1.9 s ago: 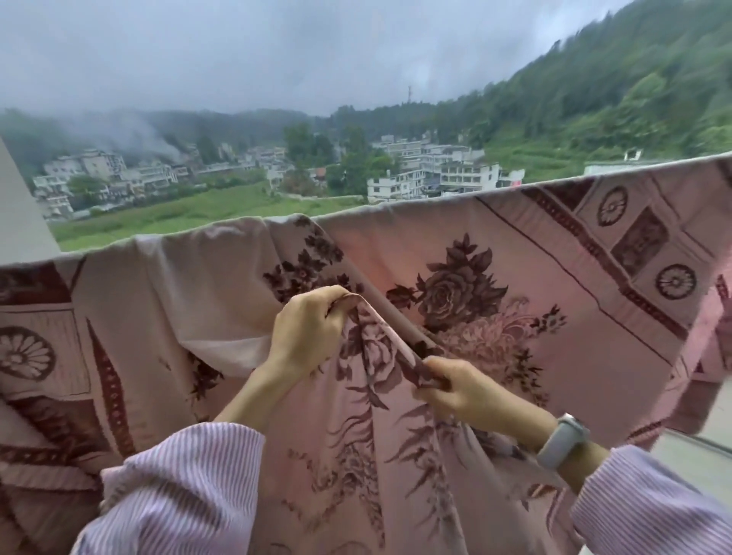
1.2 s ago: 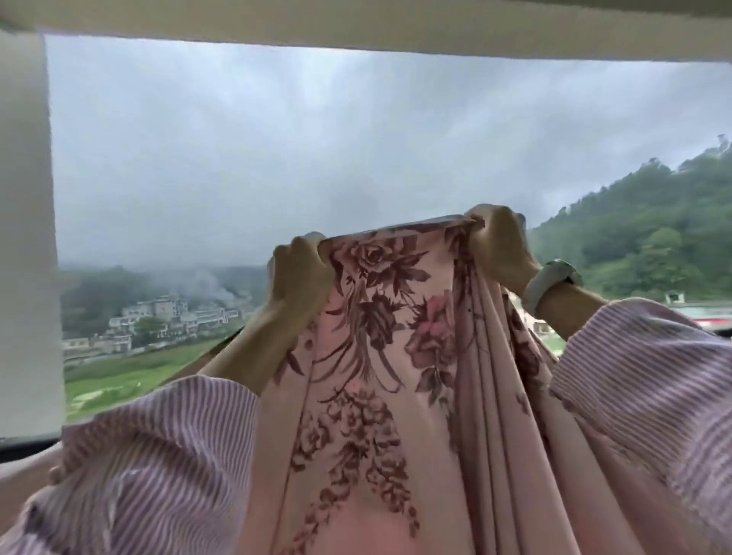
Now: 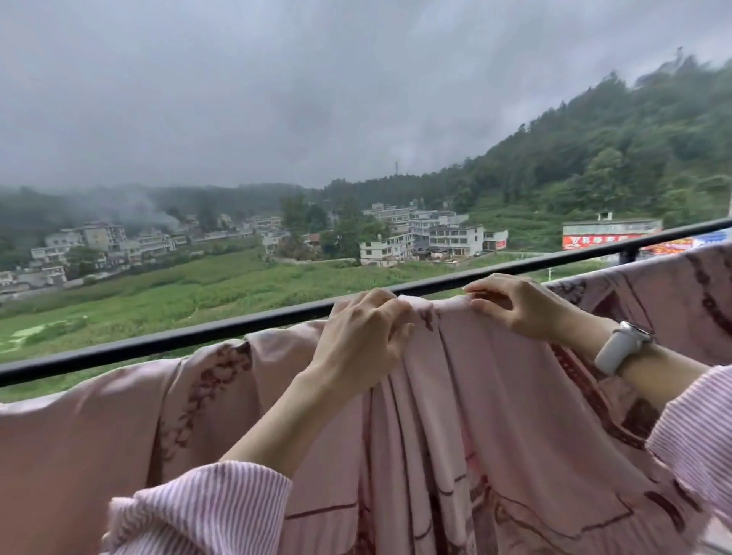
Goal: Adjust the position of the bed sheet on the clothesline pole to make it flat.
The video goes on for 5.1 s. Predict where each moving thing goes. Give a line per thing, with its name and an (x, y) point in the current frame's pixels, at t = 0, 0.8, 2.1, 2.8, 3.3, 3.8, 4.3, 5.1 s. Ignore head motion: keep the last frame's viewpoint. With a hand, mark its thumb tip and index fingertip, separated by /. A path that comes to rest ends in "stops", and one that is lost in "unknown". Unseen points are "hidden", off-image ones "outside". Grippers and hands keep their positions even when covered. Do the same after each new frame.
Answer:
pink floral bed sheet: (417, 429) (608, 351) outside outside outside outside outside outside
left hand: (410, 321)/(415, 305) (574, 236)/(571, 240) (725, 210)/(712, 210) outside outside outside outside outside
right hand: (470, 304)/(462, 290) (624, 216)/(627, 216) (731, 203)/(721, 203) outside outside outside outside outside

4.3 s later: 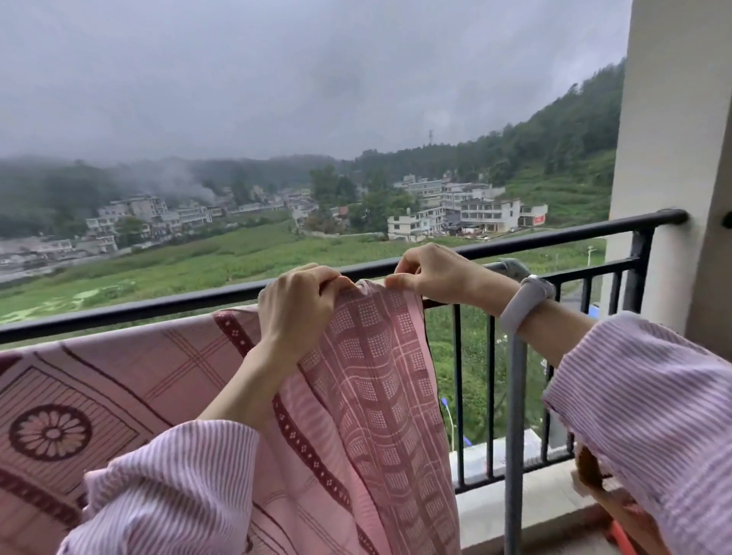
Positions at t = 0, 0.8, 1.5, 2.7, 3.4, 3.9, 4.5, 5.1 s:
pink floral bed sheet: (286, 429) (279, 392) (240, 441) outside outside outside outside outside
left hand: (344, 273)/(344, 275) (487, 262)/(475, 261) (491, 265)/(470, 267) (508, 258)/(505, 255) (493, 273)/(500, 267) (490, 230)/(485, 232) (513, 300)/(524, 284) (513, 277)/(510, 275)
right hand: (381, 279)/(394, 283) (538, 258)/(533, 256) (527, 271)/(513, 262) (460, 304)/(454, 291) (419, 297)/(417, 303) (443, 208)/(444, 211) (480, 295)/(456, 290) (423, 290)/(417, 298)

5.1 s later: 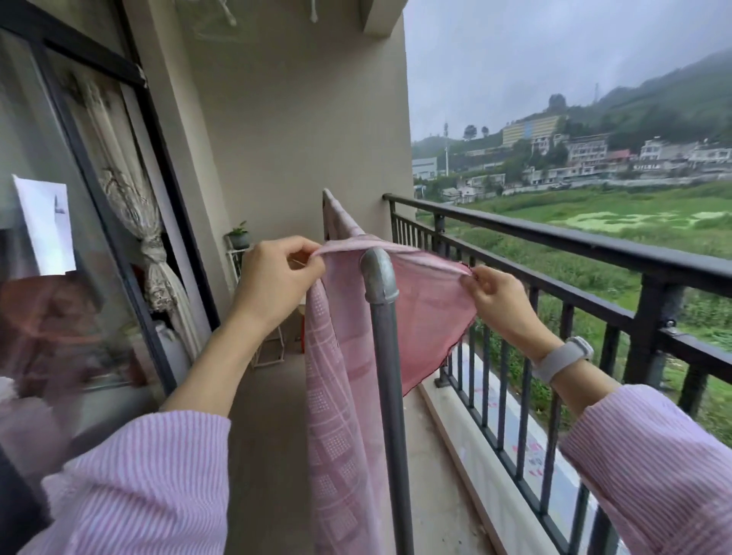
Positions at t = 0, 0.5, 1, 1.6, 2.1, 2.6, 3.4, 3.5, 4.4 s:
pink floral bed sheet: (349, 360) (342, 367) (351, 344) (369, 347) (349, 380) (500, 334) stops
left hand: (319, 255)/(332, 256) (339, 192)/(339, 214) (328, 218)/(334, 212) (408, 230)/(406, 227) (342, 273)/(357, 254) (175, 335)/(186, 317) (231, 327)/(231, 315) (241, 315)/(242, 305) (276, 254)/(277, 251)
right hand: (464, 276)/(462, 283) (360, 229)/(374, 240) (420, 187)/(402, 180) (517, 214)/(502, 211) (462, 264)/(435, 246) (221, 340)/(222, 317) (264, 323)/(265, 315) (273, 313)/(273, 307) (296, 251)/(297, 246)

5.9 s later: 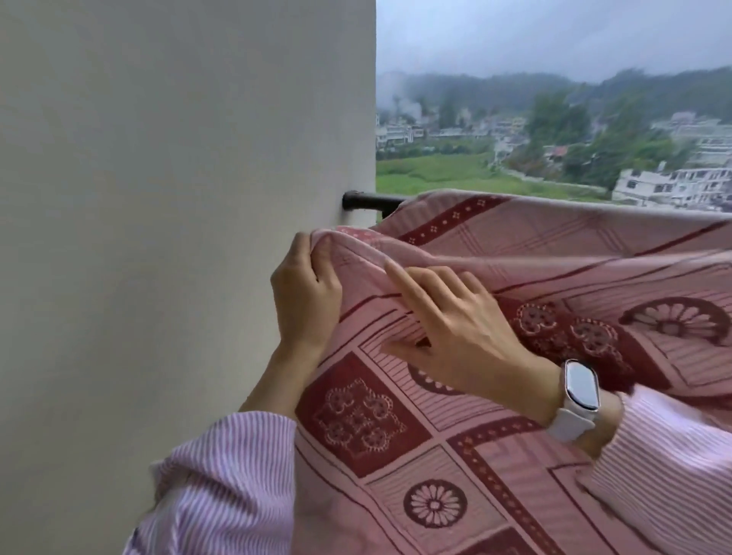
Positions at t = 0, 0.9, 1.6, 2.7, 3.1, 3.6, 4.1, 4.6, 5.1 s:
pink floral bed sheet: (503, 383) (486, 259) (617, 394) (505, 198) (509, 286) (574, 365) (577, 367) (559, 192) (607, 317)
left hand: (323, 235)/(331, 245) (416, 98)/(394, 74) (429, 275)/(387, 250) (419, 84)/(405, 87) (456, 116)/(454, 106) (430, 265)/(376, 257) (357, 202)/(362, 215) outside/(416, 1) (455, 136)/(452, 134)
right hand: (382, 333)/(389, 263) (474, 121)/(472, 129) (493, 265)/(494, 220) (541, 61)/(539, 66) (475, 118)/(464, 97) (486, 245)/(484, 207) (482, 243)/(492, 195) outside/(565, 4) (519, 177)/(512, 180)

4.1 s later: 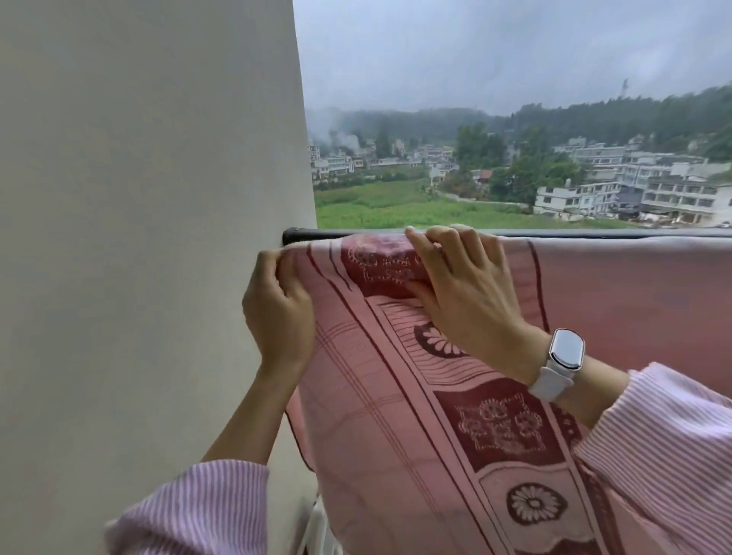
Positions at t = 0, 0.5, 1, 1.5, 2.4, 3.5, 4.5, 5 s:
pink floral bed sheet: (509, 395) (475, 227) (528, 343) (553, 423) (448, 320) (521, 350) (620, 420) outside
left hand: (284, 253)/(291, 264) (338, 41)/(326, 61) (374, 183)/(371, 181) (331, 380)/(327, 397) (303, 161)/(286, 196) (295, 184)/(296, 174) (454, 251)/(453, 237) outside/(731, 225)
right hand: (412, 281)/(415, 236) (455, 49)/(455, 67) (437, 219)/(432, 221) (417, 410)/(416, 363) (358, 121)/(369, 125) (457, 236)/(466, 242) (595, 238)/(583, 221) outside

